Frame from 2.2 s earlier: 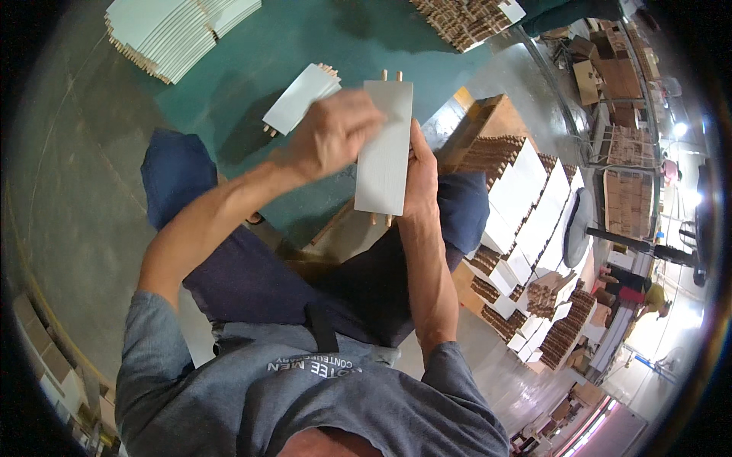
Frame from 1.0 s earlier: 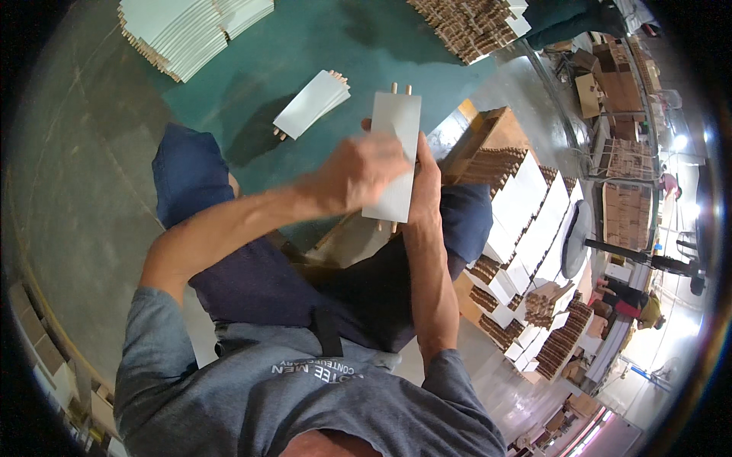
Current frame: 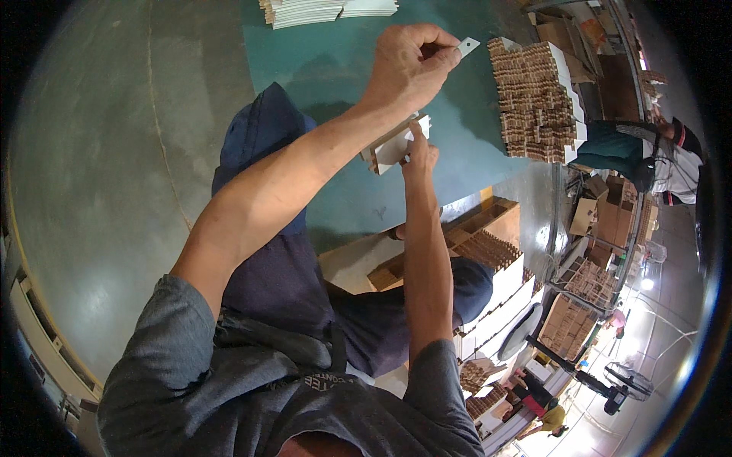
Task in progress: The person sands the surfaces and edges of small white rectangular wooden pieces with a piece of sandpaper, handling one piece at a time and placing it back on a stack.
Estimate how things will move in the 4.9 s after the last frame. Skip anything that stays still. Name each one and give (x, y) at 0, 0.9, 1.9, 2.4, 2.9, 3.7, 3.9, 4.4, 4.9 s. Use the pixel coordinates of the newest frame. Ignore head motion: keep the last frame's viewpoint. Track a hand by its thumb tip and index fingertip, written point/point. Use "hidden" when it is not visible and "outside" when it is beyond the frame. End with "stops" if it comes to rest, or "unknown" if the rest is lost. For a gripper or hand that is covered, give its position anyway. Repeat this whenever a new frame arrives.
small flat gray scraper blade: (464, 48) (404, 61) (407, 99) (435, 121) (471, 176) (474, 207) (472, 217) (465, 241) (475, 185)
white wooden piece with dowels: (391, 139) (403, 150) stops
white wooden piece with dowels: hidden (446, 313) (420, 315) (504, 297) (450, 228) (440, 218) stops
left hand: (461, 56)/(457, 48) (416, 54)/(415, 51) (419, 92)/(420, 87) (448, 120)/(446, 116) (464, 177)/(464, 172) (466, 215)/(468, 212) (457, 244)/(460, 242) (463, 228)/(461, 222) (467, 184)/(474, 178)
right hand: (411, 121)/(414, 139) (447, 329)/(444, 321) (416, 321)/(414, 312) (512, 315)/(502, 290) (470, 243)/(449, 217) (460, 234)/(438, 218) (461, 235)/(443, 220) (460, 237)/(436, 221) (465, 232)/(445, 209)

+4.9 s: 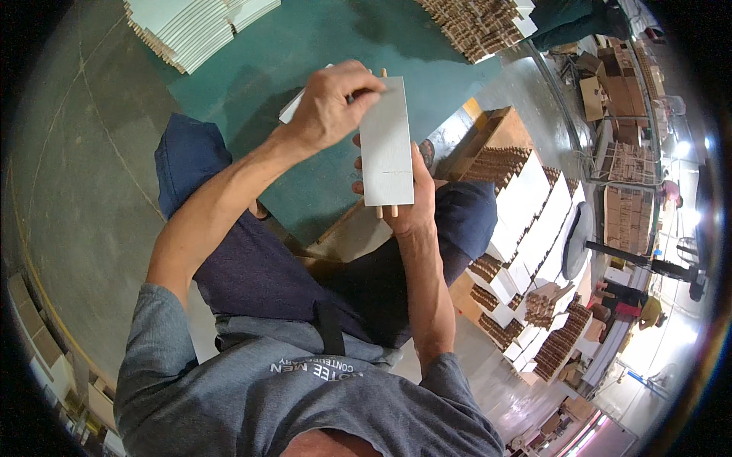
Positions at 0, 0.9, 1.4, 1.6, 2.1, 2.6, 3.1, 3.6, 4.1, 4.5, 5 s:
small flat gray scraper blade: (384, 90) (367, 59) (357, 44) (356, 52) (385, 100) (409, 135) hidden hidden hidden hidden (304, 42)
white wooden piece with dowels: (387, 143) (401, 137) (404, 160) (423, 174) (384, 172) (392, 163) (411, 158) (411, 157) (341, 119) (334, 104) (325, 102)
left hand: (374, 94)/(378, 85) (409, 211)/(421, 209) (350, 51)/(351, 45) (346, 58)/(348, 51) (374, 101)/(378, 96) (402, 141)/(408, 136) (409, 187)/(416, 181) (410, 233)/(429, 227) (414, 159)/(412, 156) (402, 123)/(402, 117) (299, 31)/(309, 25)
right hand: (415, 145)/(378, 133) (427, 143)/(394, 129) (434, 159)/(390, 140) (441, 164)/(399, 146) (420, 149)/(376, 133) (424, 152)/(396, 144) (439, 145)/(409, 128) (434, 145)/(409, 128) (345, 96)/(367, 104) (337, 86)/(372, 90) (440, 182)/(435, 172)

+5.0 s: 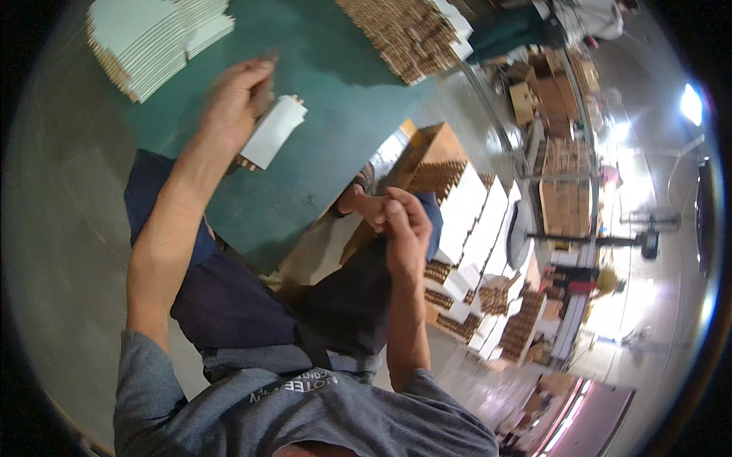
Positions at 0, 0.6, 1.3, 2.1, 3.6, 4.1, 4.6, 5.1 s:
small flat gray scraper blade: (267, 78) (256, 109) (274, 116) (308, 118) hidden hidden (332, 104) hidden
white wooden piece with dowels: hidden (433, 233) (435, 241) (389, 175) (364, 168) (355, 167) (342, 182) (359, 174)
left hand: (264, 67)/(272, 61) (267, 97)/(274, 95) (281, 105)/(283, 101) (308, 121)/(312, 115) (366, 229)/(377, 228) (361, 223)/(371, 220) (327, 115)/(332, 108) (369, 237)/(386, 231)
right hand: (393, 202)/(386, 193) (428, 268)/(411, 262) (431, 241)/(424, 244) (417, 185)/(396, 159) (387, 175)/(361, 161) (379, 172)/(354, 162) (366, 184)/(335, 171) (382, 178)/(357, 168)

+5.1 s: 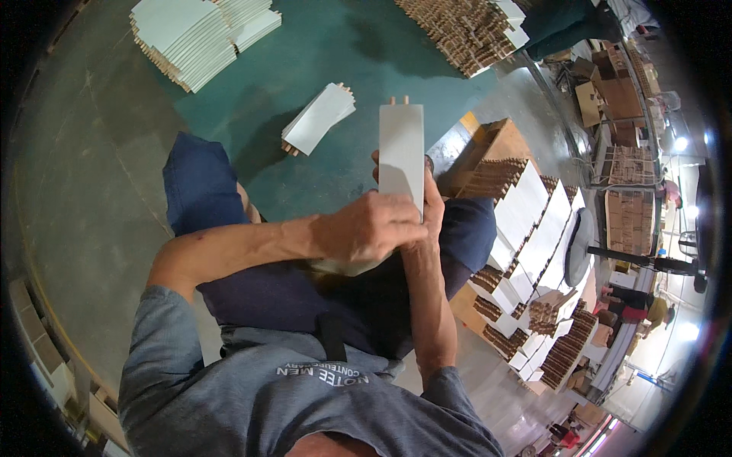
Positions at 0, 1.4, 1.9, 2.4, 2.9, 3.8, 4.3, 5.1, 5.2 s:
small flat gray scraper blade: hidden (395, 130) (391, 124) (387, 117) (382, 109) (269, 56) (271, 70) (278, 76) (277, 75)
white wooden piece with dowels: (401, 162) (382, 187) (401, 179) (404, 178) (380, 180) (334, 122) stops
white wooden piece with dowels: hidden hidden hidden hidden hidden (477, 263) (477, 263) (457, 276) (457, 280)
left hand: (403, 230)/(422, 224) (385, 144)/(391, 137) (398, 199)/(408, 194) (396, 224)/(412, 219) (372, 114)/(374, 106) (269, 46)/(270, 38) (276, 59)/(275, 53) (281, 65)/(281, 59) (282, 64)/(281, 59)
right hand: (427, 168)/(400, 156) (414, 170)/(380, 164) (430, 165)/(400, 155) (432, 165)/(408, 148) (391, 145)/(374, 150) (360, 164)/(360, 153) (458, 258)/(445, 258) (438, 277)/(438, 268) (436, 283)/(438, 272)

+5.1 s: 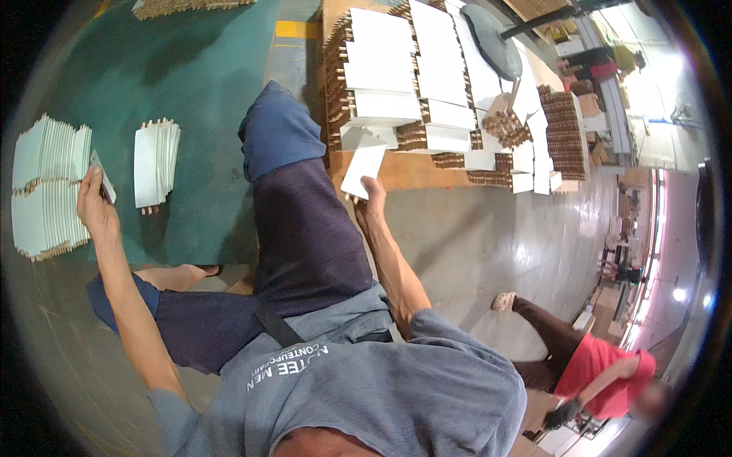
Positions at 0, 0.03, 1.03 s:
small flat gray scraper blade: (103, 177) (101, 178) (117, 142)
white wooden piece with dowels: (364, 167) (363, 171) (137, 182)
left hand: (96, 171)/(95, 166) (95, 170)/(94, 165) (116, 153)/(114, 146)
right hand: (363, 178)/(360, 169) (364, 185)/(361, 172) (184, 139)/(164, 169)

